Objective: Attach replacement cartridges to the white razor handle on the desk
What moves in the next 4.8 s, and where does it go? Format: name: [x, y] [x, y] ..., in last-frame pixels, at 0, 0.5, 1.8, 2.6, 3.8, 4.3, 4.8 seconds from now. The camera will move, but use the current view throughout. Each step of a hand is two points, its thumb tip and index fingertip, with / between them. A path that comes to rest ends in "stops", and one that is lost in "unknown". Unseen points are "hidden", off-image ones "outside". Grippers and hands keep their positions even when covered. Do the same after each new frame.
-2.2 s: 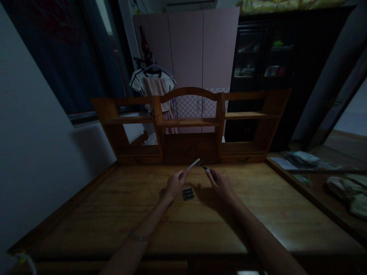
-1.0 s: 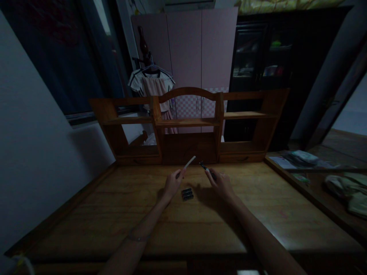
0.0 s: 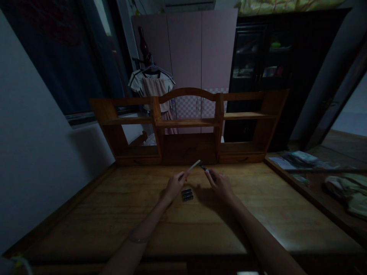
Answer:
right hand: [208, 174]/[207, 175] [208, 173]/[207, 175] [207, 174]/[207, 175] [207, 173]/[207, 175] [208, 175]/[206, 170] [208, 173]/[208, 166] [208, 173]/[208, 167]

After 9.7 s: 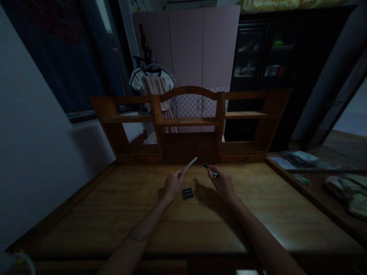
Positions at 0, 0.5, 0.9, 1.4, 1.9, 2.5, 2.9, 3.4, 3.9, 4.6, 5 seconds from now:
slim white brush: [188, 167] [188, 167] [188, 167] [190, 169] [192, 169] [193, 171] [194, 171] [192, 170] [193, 171] [190, 168] [191, 169]
left hand: [186, 171]/[184, 178] [186, 172]/[184, 178] [186, 172]/[184, 178] [189, 173]/[187, 179] [189, 174]/[187, 179] [192, 176]/[191, 182] [193, 175]/[192, 182] [190, 174]/[190, 179] stops

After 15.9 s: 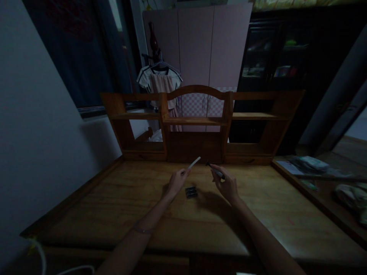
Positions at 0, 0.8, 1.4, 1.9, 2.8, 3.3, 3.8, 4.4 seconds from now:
slim white brush: [191, 166] [192, 165] [197, 170] stops
left hand: [190, 170]/[189, 176] [191, 169]/[189, 177] [195, 172]/[192, 182] stops

